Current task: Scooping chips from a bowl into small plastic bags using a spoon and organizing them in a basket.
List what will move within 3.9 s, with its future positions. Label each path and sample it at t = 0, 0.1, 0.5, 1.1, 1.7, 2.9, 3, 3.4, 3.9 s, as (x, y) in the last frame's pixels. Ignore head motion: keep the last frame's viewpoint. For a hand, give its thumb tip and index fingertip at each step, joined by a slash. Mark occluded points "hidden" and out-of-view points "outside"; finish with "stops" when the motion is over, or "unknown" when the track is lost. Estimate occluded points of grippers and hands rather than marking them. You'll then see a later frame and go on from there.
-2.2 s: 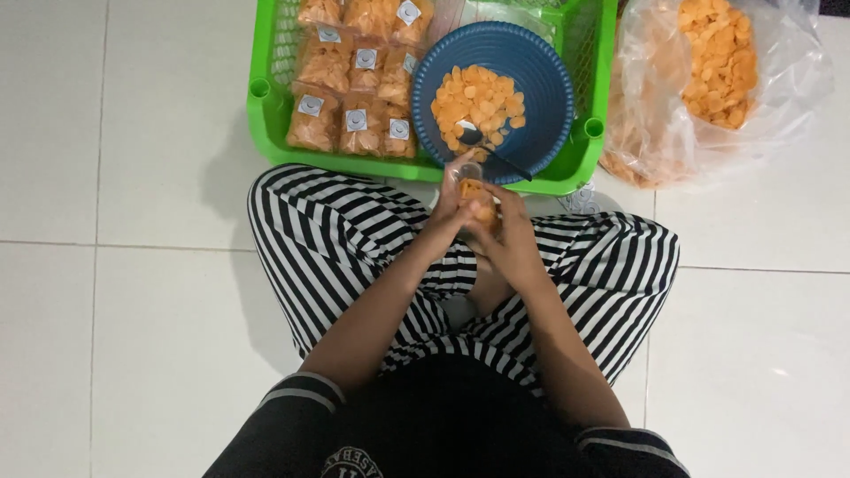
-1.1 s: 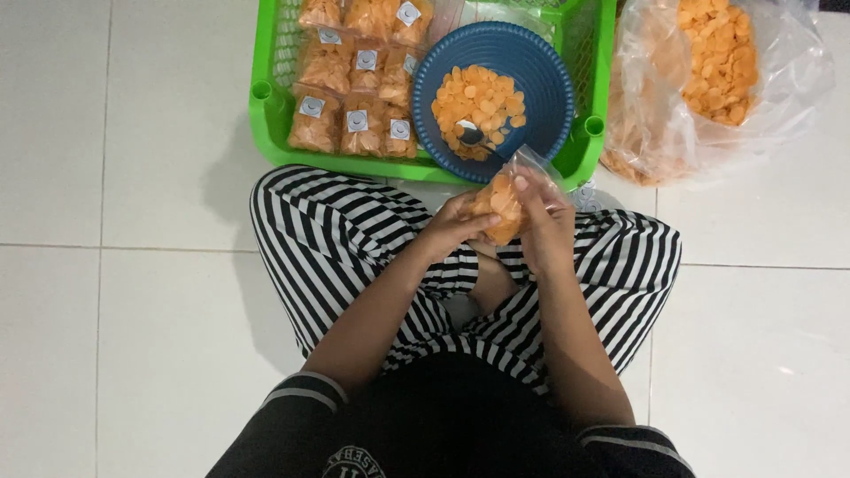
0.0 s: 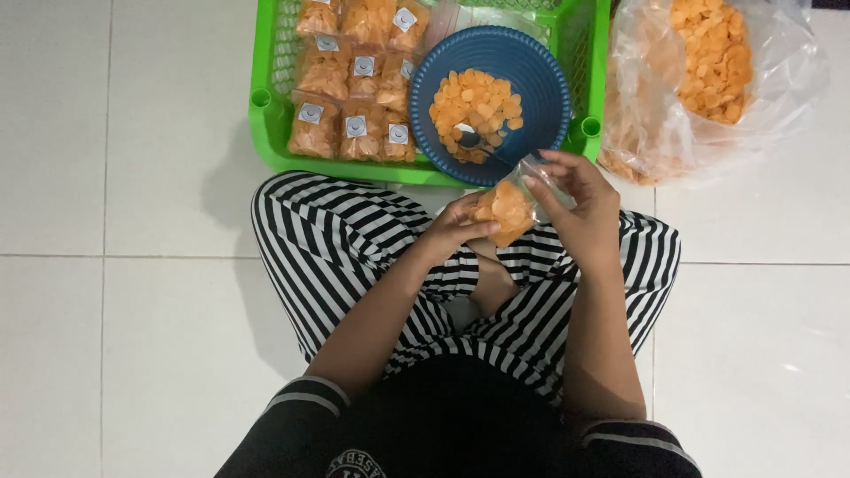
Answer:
small clear bag of orange chips: (511, 208) (511, 209) (512, 207) (467, 207) (456, 197) (452, 184) stops
metal spoon: (490, 151) (490, 151) (490, 151) (490, 151) (490, 151) (492, 137) (502, 135) (513, 172) (526, 147)
left hand: (502, 227)/(505, 201) (502, 228)/(505, 203) (501, 227)/(505, 200) (495, 221)/(460, 165) (483, 203)/(461, 172) (478, 184)/(447, 160) (477, 181)/(444, 158) (482, 183)/(444, 159) (483, 183)/(446, 160)
right hand: (524, 183)/(541, 153) (530, 181)/(544, 153) (532, 176)/(551, 148) (464, 191)/(470, 169) (516, 168)/(535, 160) (514, 155)/(501, 149) (528, 156)/(515, 149) (554, 190)/(534, 183) (571, 173)/(552, 162)

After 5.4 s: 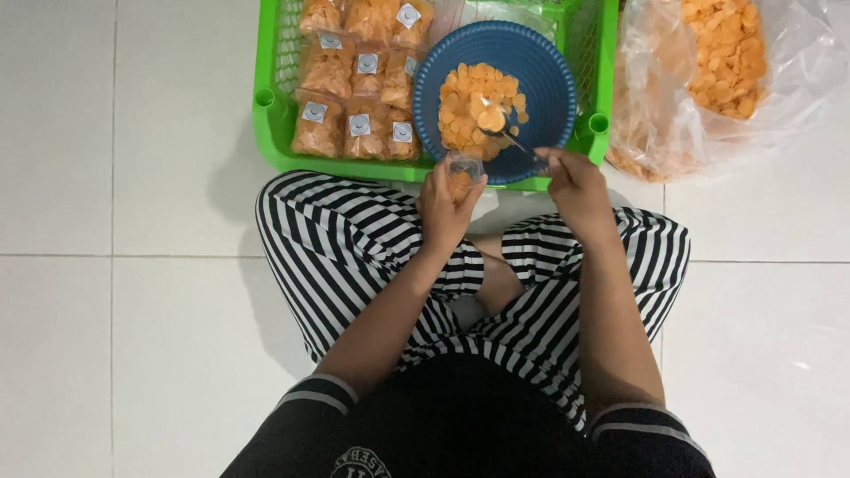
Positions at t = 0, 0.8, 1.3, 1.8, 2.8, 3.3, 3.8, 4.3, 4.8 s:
metal spoon: (518, 142) (537, 142) (509, 161) (500, 153) (533, 154) (515, 146) (487, 153) (520, 145) (495, 156)
right hand: (553, 158)/(536, 149) (576, 166)/(561, 155) (527, 177)/(521, 172) (532, 165)/(519, 161) (579, 174)/(557, 161) (537, 175)/(530, 155) (516, 159)/(504, 156) (539, 167)/(529, 153) (519, 157)/(508, 155)

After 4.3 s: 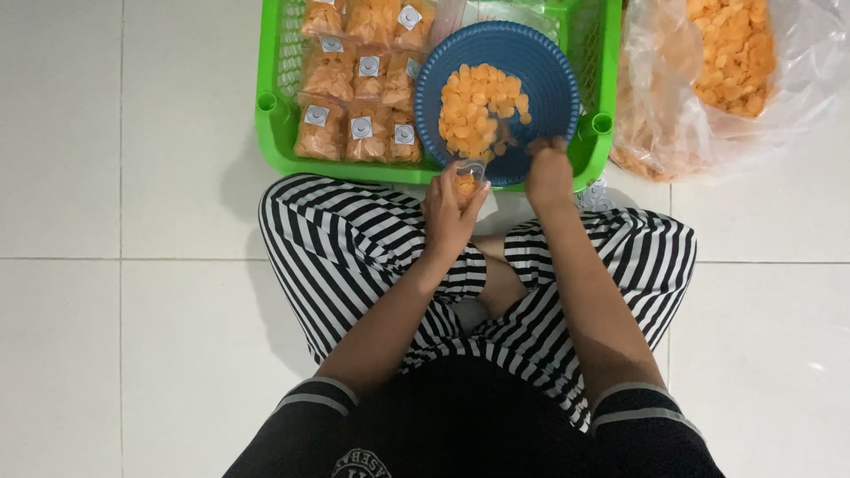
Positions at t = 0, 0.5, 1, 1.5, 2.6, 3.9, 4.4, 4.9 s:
small clear bag of orange chips: (466, 183) (465, 184) (463, 178) (466, 154) (459, 146) (481, 184) (488, 158) (479, 182)
metal spoon: (523, 145) (498, 157) (528, 141) (524, 148) (524, 155) (499, 130) stops
left hand: (491, 187)/(460, 163) (489, 185)/(458, 161) (485, 178)/(455, 160) (491, 151)/(457, 130) (489, 151)/(457, 124) (479, 148)/(480, 147) (477, 150)/(486, 126) (481, 160)/(485, 148)
right hand: (543, 167)/(533, 153) (522, 157)/(512, 155) (567, 150)/(550, 146) (564, 154)/(546, 149) (547, 162)/(537, 156) (486, 145)/(475, 165) (502, 149)/(500, 154) (495, 157)/(495, 153)

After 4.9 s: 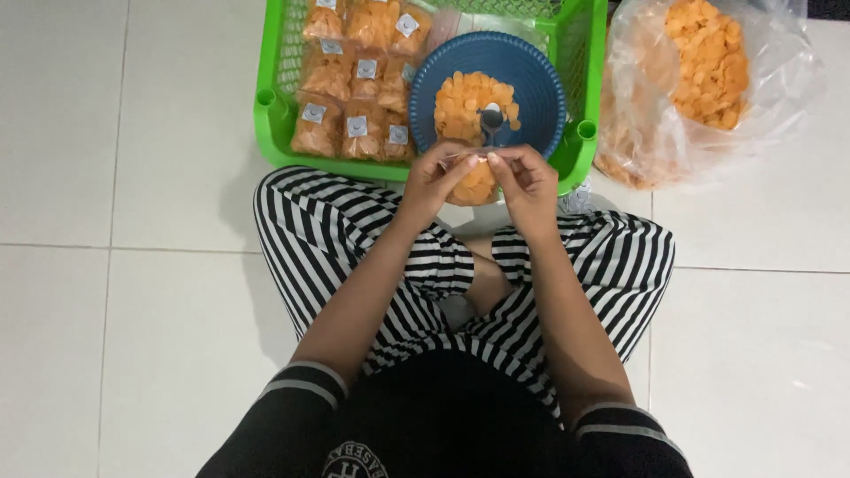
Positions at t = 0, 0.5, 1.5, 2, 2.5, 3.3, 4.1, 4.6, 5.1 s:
small clear bag of orange chips: (473, 179) (488, 175) (485, 194) (478, 190) (480, 186) (476, 201) (453, 207) stops
small white logo label: hidden hidden hidden hidden hidden (545, 147) (459, 200) (460, 211) (454, 213)
left hand: (475, 158)/(479, 147) (496, 189)/(497, 139) (497, 200)/(498, 177) (485, 193)/(488, 171) (487, 187)/(488, 167) (484, 227)/(482, 170) (466, 235)/(465, 170) (462, 238)/(465, 181) (457, 207)/(461, 171)
right hand: (489, 156)/(489, 153) (512, 167)/(511, 151) (522, 162)/(517, 167) (632, 158)/(632, 152) (566, 194)/(580, 180) (550, 145)/(544, 133) (465, 199)/(462, 190) (461, 196)/(456, 196) (463, 188)/(464, 163)

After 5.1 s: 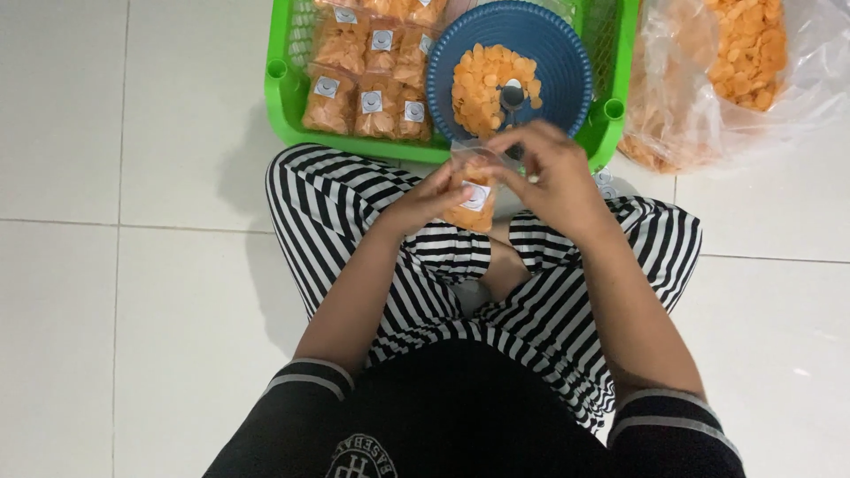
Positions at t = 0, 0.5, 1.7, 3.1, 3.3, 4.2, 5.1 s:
small clear bag of orange chips: (473, 190) (475, 198) (470, 209) (506, 205) (506, 210) (499, 219) (494, 229)
small white logo label: (474, 197) (478, 202) (470, 207) (498, 209) (502, 214) (499, 227) (492, 239)
left hand: (476, 190)/(480, 153) (484, 186)/(495, 156) (477, 176)/(483, 169) (503, 239)/(509, 186) (512, 233)/(512, 192) (504, 246)/(502, 205) (493, 257)/(495, 220)
right hand: (485, 171)/(488, 144) (492, 178)/(488, 166) (505, 183)/(503, 182) (535, 190)/(537, 187) (530, 203)/(539, 192) (525, 199)/(527, 204) (508, 204)/(509, 210)

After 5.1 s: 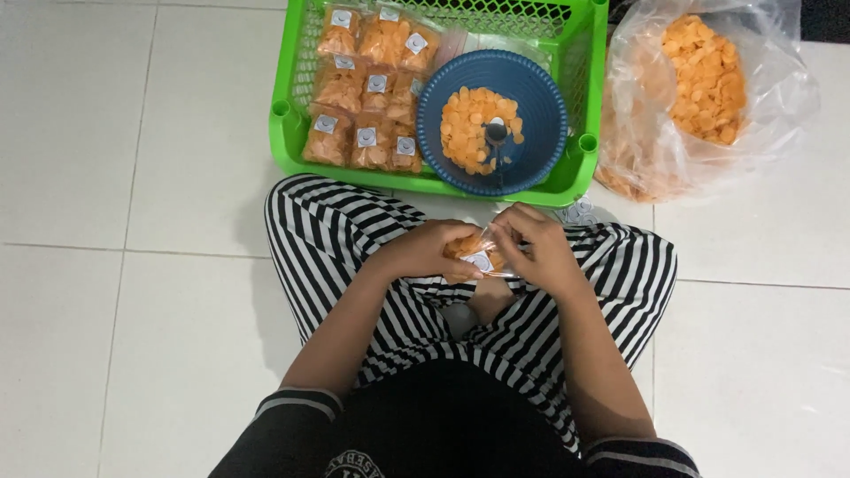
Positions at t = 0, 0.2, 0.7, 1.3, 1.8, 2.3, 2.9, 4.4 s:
small clear bag of orange chips: (479, 252) (469, 246) (428, 193) (386, 100) (385, 87) (378, 89) (375, 87) (381, 93)
small white logo label: (478, 262) (468, 255) (425, 196) (379, 78) (376, 62) (372, 67) (375, 67) (380, 74)
small empty clear zip bag: hidden hidden hidden hidden hidden hidden (540, 71) (470, 161)
left hand: (479, 279)/(482, 244) (473, 277)/(477, 237) (445, 218)/(442, 180) (410, 99)/(395, 99) (385, 78)/(375, 85) (391, 81)/(366, 75) (401, 95)/(385, 78) (478, 182)/(474, 172)
right hand: (491, 228)/(493, 233) (485, 218)/(486, 225) (459, 161)/(464, 178) (434, 52)/(428, 60) (383, 100)/(402, 69) (420, 102)/(417, 90) (545, 81)/(550, 85) (483, 187)/(487, 174)

